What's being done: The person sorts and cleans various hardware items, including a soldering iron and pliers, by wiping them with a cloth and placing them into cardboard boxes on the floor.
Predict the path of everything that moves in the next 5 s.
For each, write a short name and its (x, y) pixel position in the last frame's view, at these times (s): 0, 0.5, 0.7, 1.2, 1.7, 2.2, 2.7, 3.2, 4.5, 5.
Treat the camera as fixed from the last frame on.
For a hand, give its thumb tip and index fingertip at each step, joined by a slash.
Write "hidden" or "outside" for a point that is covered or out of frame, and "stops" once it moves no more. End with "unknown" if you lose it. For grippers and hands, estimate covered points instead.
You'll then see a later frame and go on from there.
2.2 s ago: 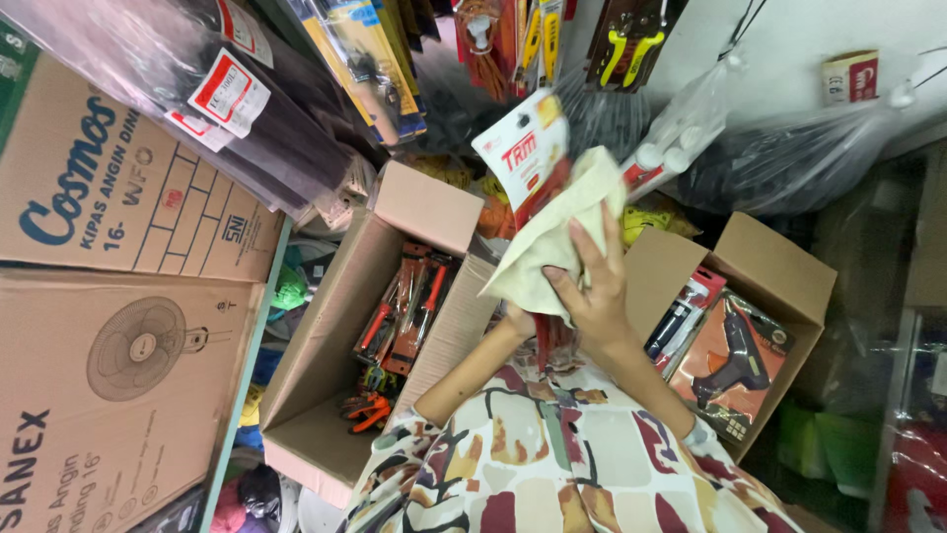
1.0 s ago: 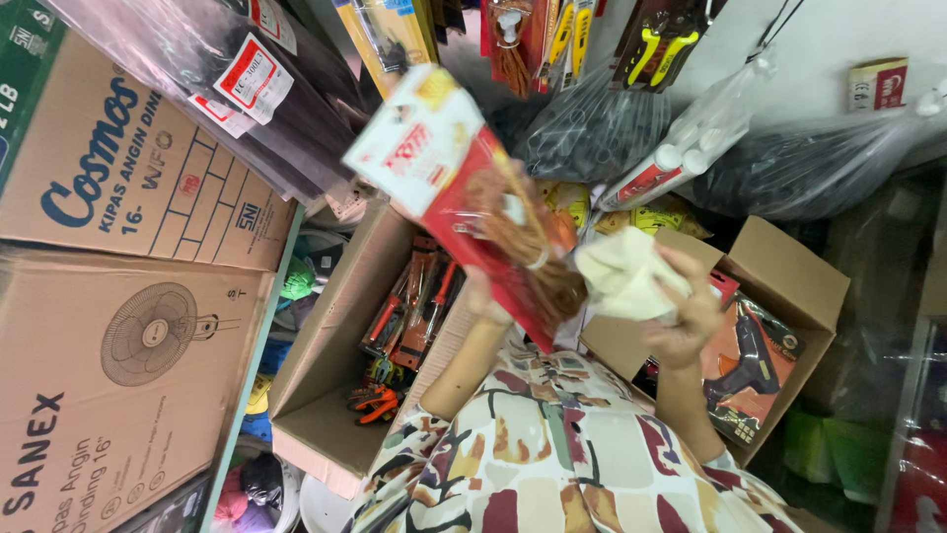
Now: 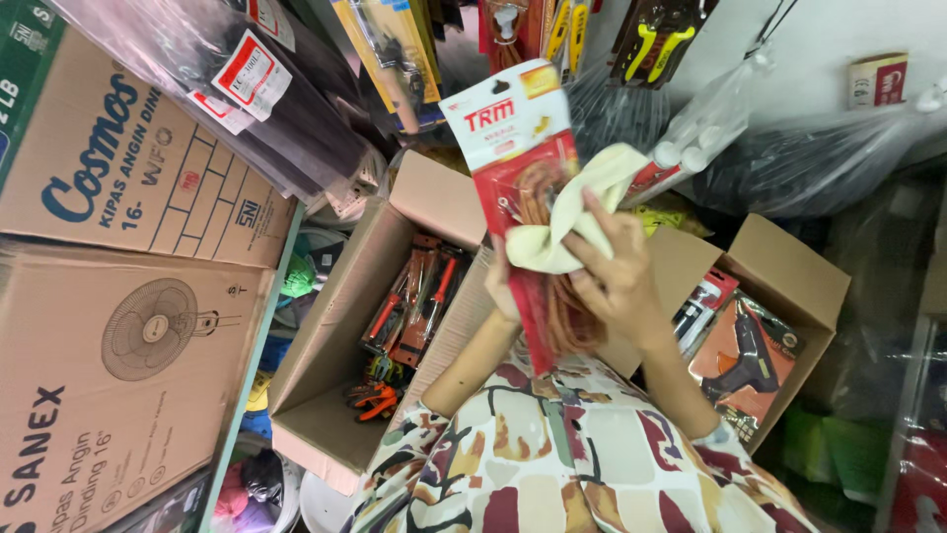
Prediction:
red and white TRM pack with brown cord: (530, 215) (456, 205) (557, 217) (456, 204) (534, 238) (492, 212) (436, 209) (530, 216) (552, 100) (556, 64)
pale yellow cloth: (577, 215) (618, 287) (634, 227) (599, 331) (553, 320) (633, 236) (581, 282) (577, 147) outside (588, 48)
left hand: (496, 236)/(535, 189) (447, 234)/(477, 177) (535, 254)/(565, 231) (440, 215)/(469, 155) (529, 250)/(512, 209) (496, 233)/(501, 197) (424, 193)/(451, 145) (486, 198)/(522, 189) outside outside
right hand: (583, 273)/(576, 243) (644, 293)/(631, 270) (623, 261)/(620, 231) (618, 320)/(596, 315) (551, 284)/(548, 266) (645, 253)/(636, 231) (603, 292)/(595, 282) (576, 115)/(564, 96) outside (598, 36)/(609, 16)

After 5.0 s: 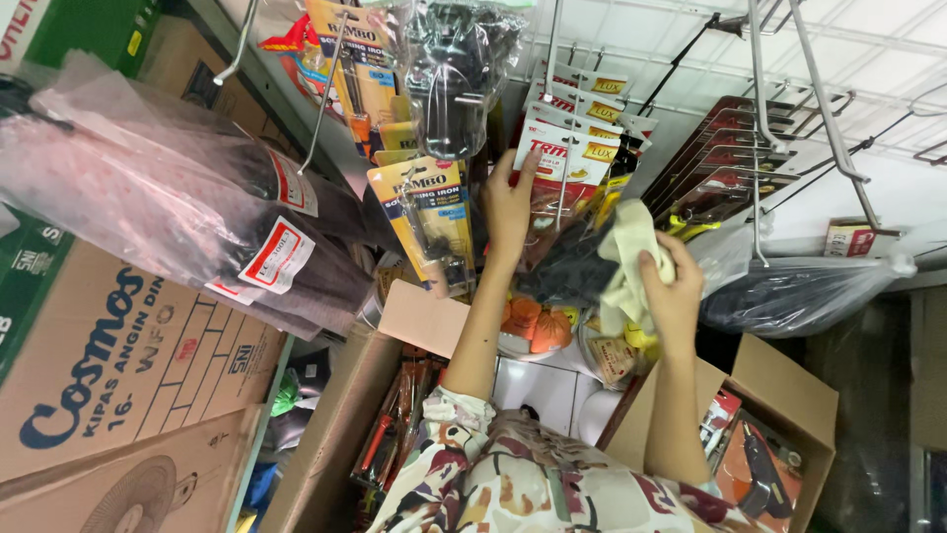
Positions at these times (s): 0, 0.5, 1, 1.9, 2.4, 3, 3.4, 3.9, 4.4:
red and white TRM pack with brown cord: (559, 190) (524, 196) stops
pale yellow cloth: (632, 264) (680, 361) (655, 470) outside (424, 472) (409, 482) (505, 521) outside outside
soldering iron in orange pack: (435, 424) (435, 424) (435, 424) (435, 424) (435, 424) (414, 476) outside outside outside
left hand: (535, 153)/(531, 156) (545, 236)/(534, 214) (507, 467)/(505, 449) outside (415, 499)/(416, 503) (382, 515)/(383, 505) outside outside outside
right hand: (642, 256)/(651, 237) (692, 358)/(696, 341) (670, 464)/(669, 444) outside/(455, 524) (424, 477)/(420, 452) (411, 487)/(407, 462) outside/(528, 502) outside outside

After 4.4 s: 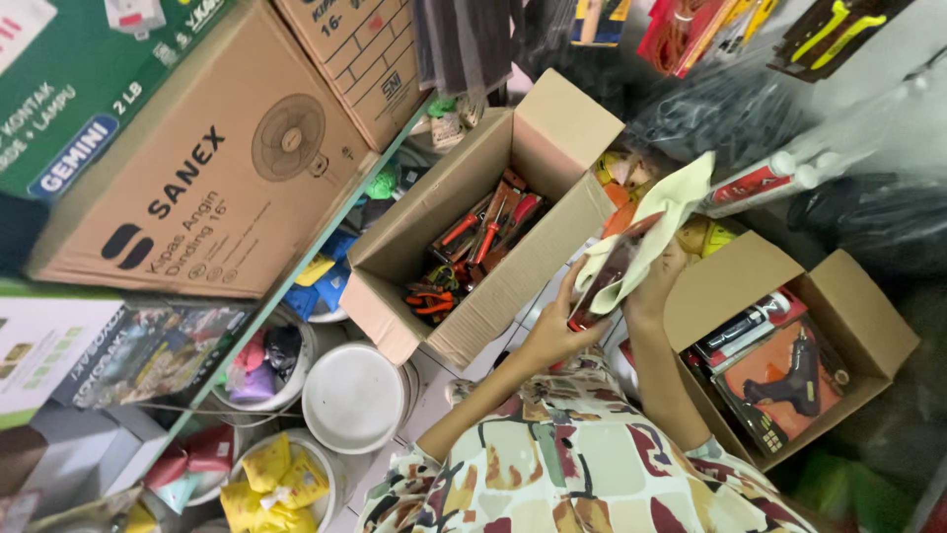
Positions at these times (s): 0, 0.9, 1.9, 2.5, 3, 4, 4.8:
pale yellow cloth: (651, 230) (603, 254) (815, 213) (758, 155) (675, 181) (685, 202) (764, 83)
soldering iron in orange pack: (614, 269) (560, 338) (601, 271) (655, 205) (627, 105) (621, 98) (695, 189)
left hand: (604, 328)/(577, 259) (574, 352)/(579, 322) (578, 272)/(598, 278) (634, 214)/(639, 229) (610, 151)/(648, 149) (609, 147)/(643, 143) (702, 187)/(691, 160)
right hand: (656, 230)/(640, 233) (629, 231)/(624, 239) (852, 226)/(869, 210) (740, 176)/(740, 159) (684, 202)/(687, 171) (678, 228)/(689, 193) (755, 120)/(786, 72)

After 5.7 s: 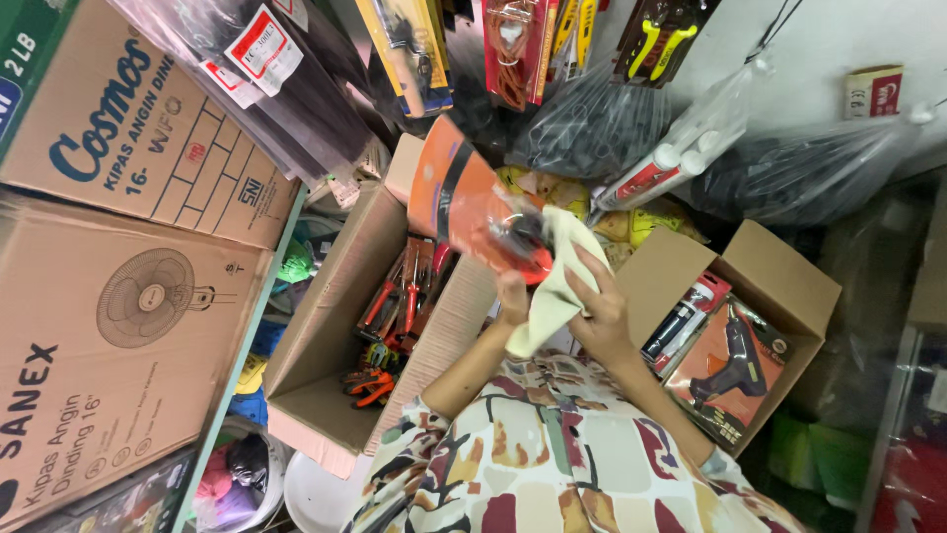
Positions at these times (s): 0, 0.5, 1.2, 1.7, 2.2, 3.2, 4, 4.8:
pale yellow cloth: (559, 281) (632, 244) (608, 310) (599, 285) (623, 270) (594, 236) (501, 289) (450, 348)
soldering iron in orange pack: (481, 210) (444, 205) (413, 194) (543, 202) (516, 200) (476, 210) (376, 226) (316, 278)
left hand: (509, 270)/(521, 223) (433, 237)/(475, 198) (395, 211)/(412, 202) (500, 226)/(508, 200) (496, 216)/(537, 217) (462, 236)/(479, 226) (375, 248)/(365, 228) (321, 294)/(318, 290)
right hand: (578, 308)/(573, 280) (655, 259)/(654, 239) (620, 312)/(616, 288) (573, 298)/(576, 284) (638, 281)/(636, 265) (618, 269)/(608, 232) (532, 299)/(495, 277) (470, 341)/(435, 336)

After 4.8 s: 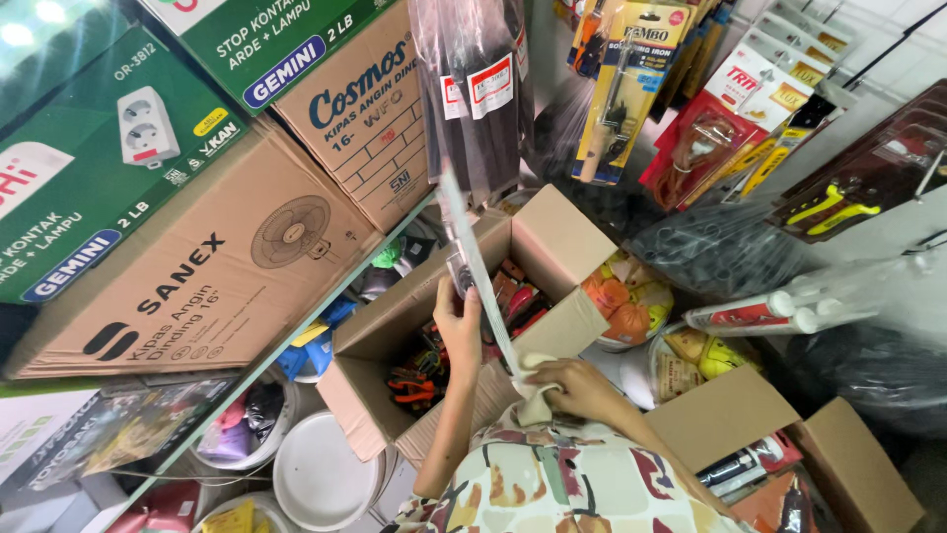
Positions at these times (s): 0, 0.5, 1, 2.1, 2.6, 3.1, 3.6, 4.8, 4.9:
pale yellow cloth: (536, 388) (565, 264) (564, 135) (597, 87) (599, 93) (613, 79) (607, 108) (530, 265) (531, 273)
soldering iron in orange pack: (476, 274) (529, 246) (559, 100) (568, 54) (570, 61) (588, 36) outside hidden hidden
left hand: (474, 288)/(472, 284) (532, 289)/(500, 257) (541, 195)/(496, 143) (544, 112)/(513, 68) (544, 120)/(513, 75) (559, 97)/(528, 51) (588, 64)/(559, 13) (480, 308)/(468, 304) (492, 318)/(471, 304)
right hand: (557, 390)/(528, 371) (544, 277)/(545, 257) (587, 101)/(583, 87) (587, 80)/(589, 78) (592, 83)/(598, 77) (603, 69)/(598, 69) (594, 103)/(589, 103) (536, 274)/(534, 274) (536, 281)/(532, 277)

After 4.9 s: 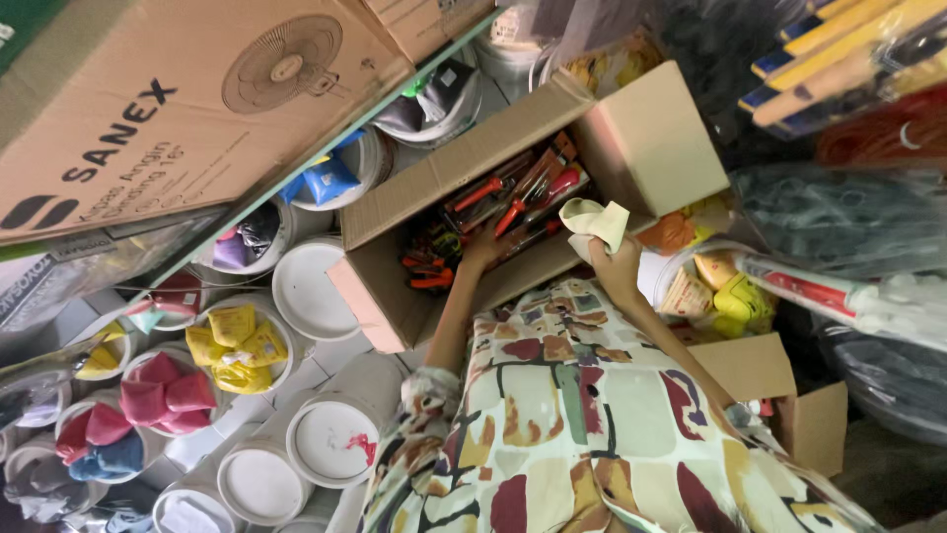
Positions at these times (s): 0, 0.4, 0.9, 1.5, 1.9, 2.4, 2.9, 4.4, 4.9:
pale yellow cloth: (595, 224) (592, 251) (592, 257) (584, 252) (584, 255) (618, 245) (685, 258) (866, 505) (644, 433)
soldering iron in orange pack: (527, 190) (534, 186) (537, 198) (539, 198) (539, 188) (542, 181) (601, 297) (596, 361) (557, 471)
left hand: (523, 234)/(499, 204) (502, 231)/(493, 213) (509, 233)/(502, 225) (529, 221)/(512, 232) (529, 226)/(514, 227) (496, 221)/(494, 217) (588, 351)/(585, 292) (568, 399)/(576, 352) (543, 494)/(557, 447)
right hand: (598, 238)/(594, 229) (594, 273)/(595, 257) (590, 279)/(593, 263) (584, 276)/(587, 259) (582, 277)/(583, 260) (629, 261)/(625, 249) (615, 290)/(630, 270) outside/(916, 498) (640, 442)/(666, 438)

